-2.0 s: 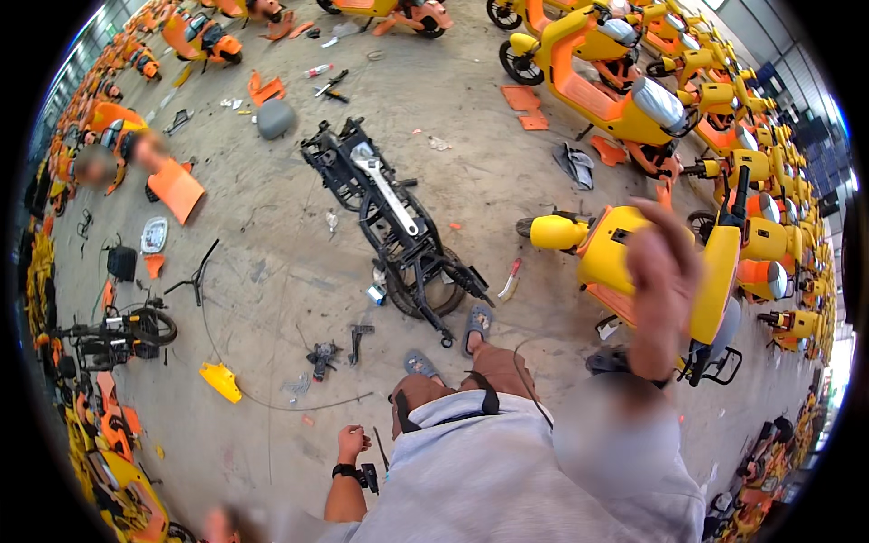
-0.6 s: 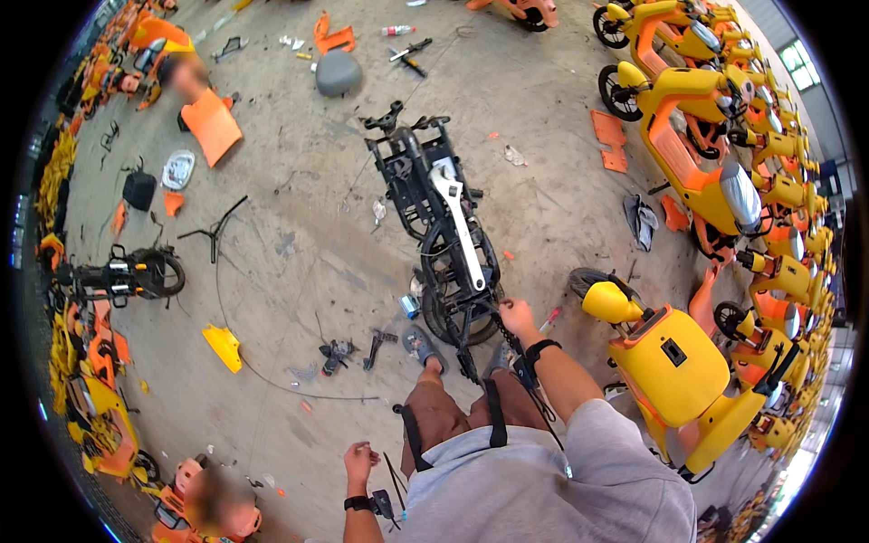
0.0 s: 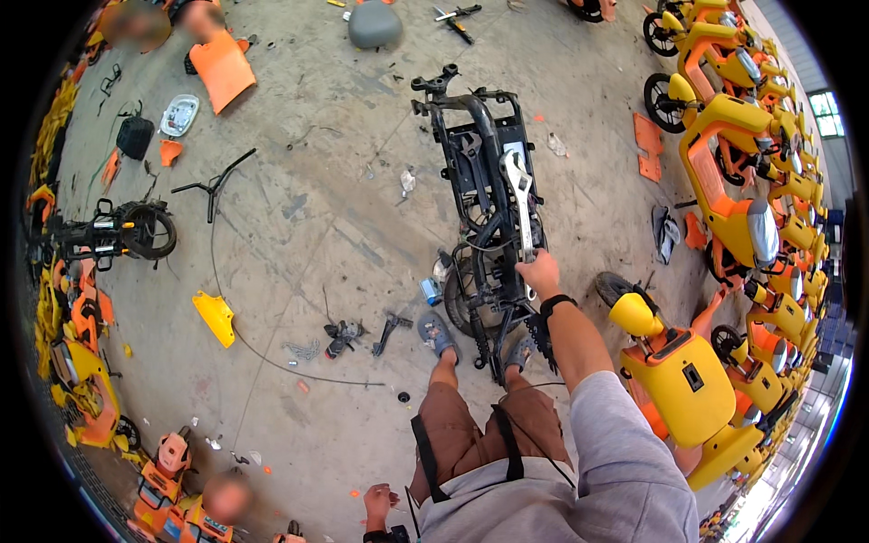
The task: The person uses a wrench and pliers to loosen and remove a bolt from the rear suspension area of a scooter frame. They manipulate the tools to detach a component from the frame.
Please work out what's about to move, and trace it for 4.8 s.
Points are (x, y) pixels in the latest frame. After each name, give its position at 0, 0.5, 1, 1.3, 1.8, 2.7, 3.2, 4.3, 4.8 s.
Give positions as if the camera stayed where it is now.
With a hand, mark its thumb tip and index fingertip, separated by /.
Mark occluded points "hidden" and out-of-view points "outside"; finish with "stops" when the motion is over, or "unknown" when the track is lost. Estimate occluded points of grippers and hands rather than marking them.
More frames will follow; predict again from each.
large silver adjustable wrench: (521, 206) (551, 251) (509, 454) (414, 405) (338, 438) (408, 369) (500, 434) (555, 401) (607, 381)
small dark adjustable wrench: hidden hidden hidden hidden (479, 194) (540, 317) (591, 390) (556, 405) (523, 419)
left hand: (386, 486)/(388, 484) (375, 430)/(375, 423) (499, 416)/(498, 392) (386, 353)/(396, 347) (332, 415)/(331, 420) (401, 336)/(403, 341) (481, 387)/(490, 384) (536, 355)/(537, 351) (567, 350)/(563, 353)
right hand: (521, 265)/(534, 252) (545, 290)/(551, 283) (508, 451)/(503, 419) (467, 418)/(462, 386) (476, 198)/(487, 197) (535, 313)/(529, 331) (592, 398)/(583, 402) (543, 427)/(546, 395) (563, 408)/(572, 372)

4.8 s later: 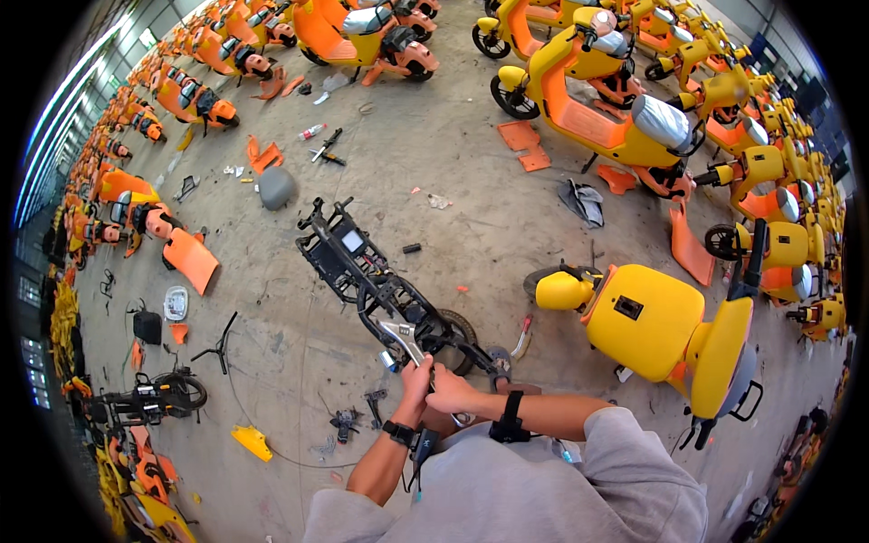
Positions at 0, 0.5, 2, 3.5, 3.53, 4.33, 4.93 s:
large silver adjustable wrench: (420, 358) (475, 325) (530, 318) (496, 313) (490, 320) (489, 333) (499, 334)
small dark adjustable wrench: (420, 420) (418, 439) (406, 478) (421, 472) (420, 474) (425, 383) (420, 376)
left hand: (426, 354)/(431, 358) (416, 416)/(421, 414) (416, 476)/(425, 475) (430, 472)/(422, 473) (428, 471)/(421, 472) (425, 383)/(421, 381) (420, 372)/(420, 375)
right hand: (429, 397)/(438, 369) (484, 343)/(485, 332) (517, 326)/(527, 336) (494, 319)/(506, 315) (491, 321)/(501, 317) (483, 338)/(491, 335) (483, 334)/(492, 335)

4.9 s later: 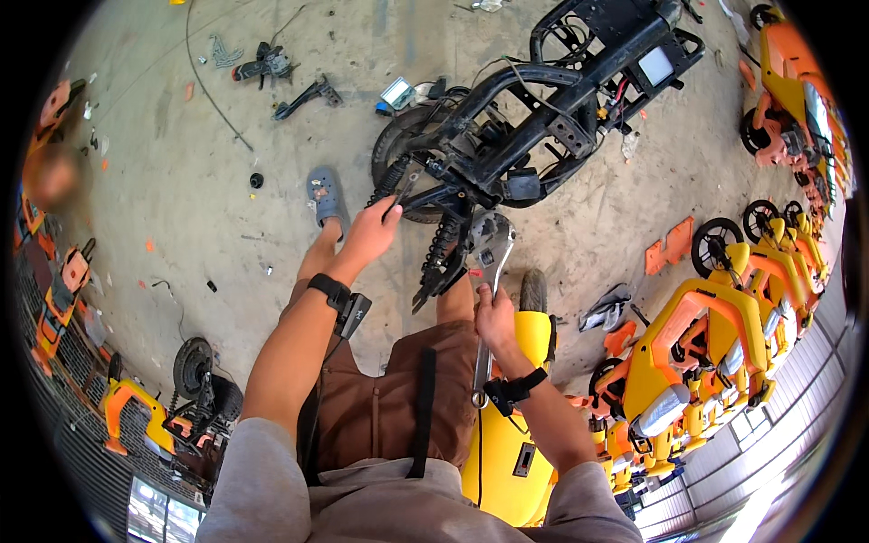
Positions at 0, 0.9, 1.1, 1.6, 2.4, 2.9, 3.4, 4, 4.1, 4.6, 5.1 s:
large silver adjustable wrench: (487, 310) (491, 296) (466, 291) (466, 286) (458, 283) stops
small dark adjustable wrench: (394, 204) (397, 203) (398, 206) (397, 206) (410, 174) (405, 182) (405, 174) (411, 168) (407, 170) (390, 201) (396, 197)
left hand: (402, 208)/(395, 197) (403, 207)/(393, 193) (411, 208)/(401, 195) (403, 206)/(398, 205) (411, 181)/(401, 188) (420, 180)/(412, 193) (422, 176)/(414, 184) (426, 171)/(417, 177) (423, 172)/(415, 179) (405, 198)/(402, 194) (398, 210)/(392, 204)
right hand: (484, 285)/(482, 291) (481, 274)/(481, 276) (467, 271)/(474, 271) (461, 279)/(480, 261) (455, 274)/(465, 267) stops

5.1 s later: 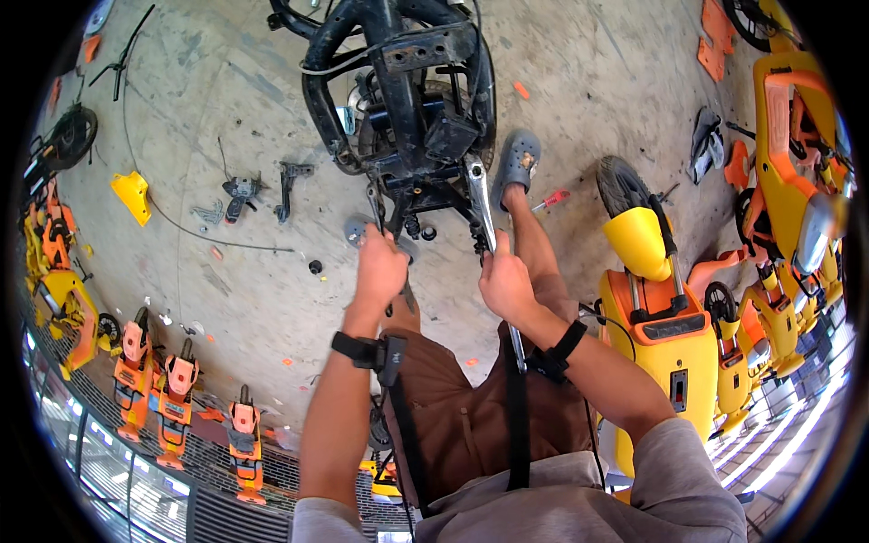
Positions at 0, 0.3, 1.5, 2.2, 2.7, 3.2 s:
small dark adjustable wrench: (380, 231) (391, 224) (371, 264) (388, 282) stops
left hand: (390, 240)/(383, 239) (399, 236)/(392, 236) (368, 240)/(377, 245) (391, 273)/(398, 289) (382, 275)/(389, 289) (388, 275)/(396, 287)
right hand: (489, 258)/(496, 236) (493, 254)/(500, 231) (494, 254)/(500, 231) (498, 259)/(506, 218) (499, 260)/(504, 211) (496, 254)/(503, 219)

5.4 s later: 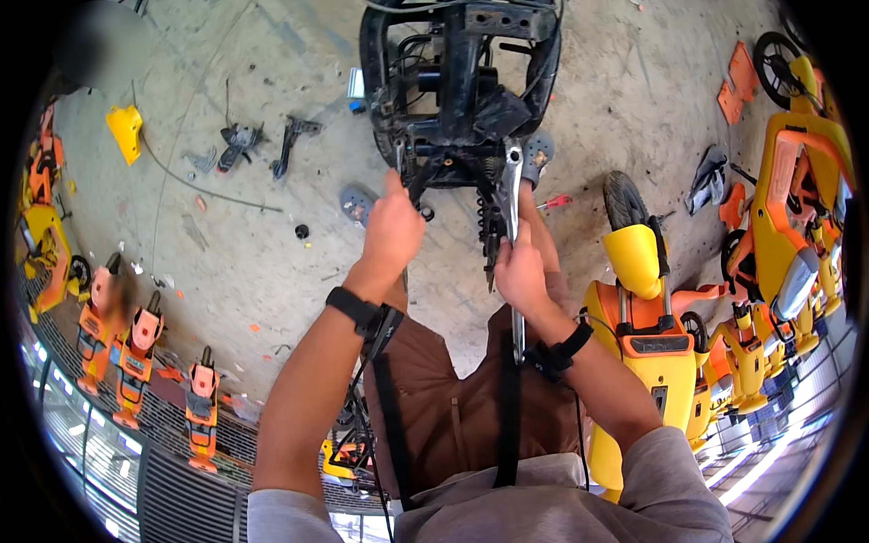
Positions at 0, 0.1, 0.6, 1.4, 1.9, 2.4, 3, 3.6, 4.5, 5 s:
small dark adjustable wrench: (399, 183) (399, 176) (403, 177) (391, 234) (378, 167) (373, 171) (361, 170) (387, 174) (361, 175) (392, 173)
left hand: (403, 196)/(393, 177) (408, 194)/(397, 173) (411, 200)/(394, 170) (391, 253)/(384, 221) (370, 171)/(381, 158) (372, 171)/(374, 170) (368, 164)/(369, 172) (381, 192)/(380, 176) (372, 171)/(373, 172) (414, 218)/(384, 182)

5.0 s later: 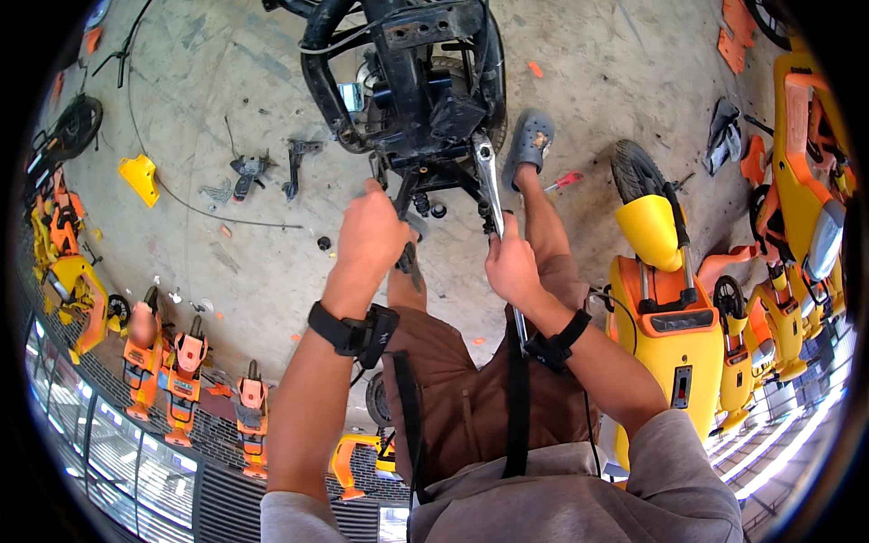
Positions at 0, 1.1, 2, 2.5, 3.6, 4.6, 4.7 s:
large silver adjustable wrench: (501, 236) (511, 242) (510, 242) (508, 243) (516, 243) (514, 238) (516, 247)
small dark adjustable wrench: (377, 190) (374, 231) (356, 204) (388, 191) (367, 196) (393, 179) (398, 186)
left hand: (404, 229)/(373, 200) (384, 246)/(362, 219) (366, 199)/(360, 203) (405, 225)/(377, 184) (362, 212)/(361, 182) (410, 219)/(384, 185) (410, 219)/(386, 185)

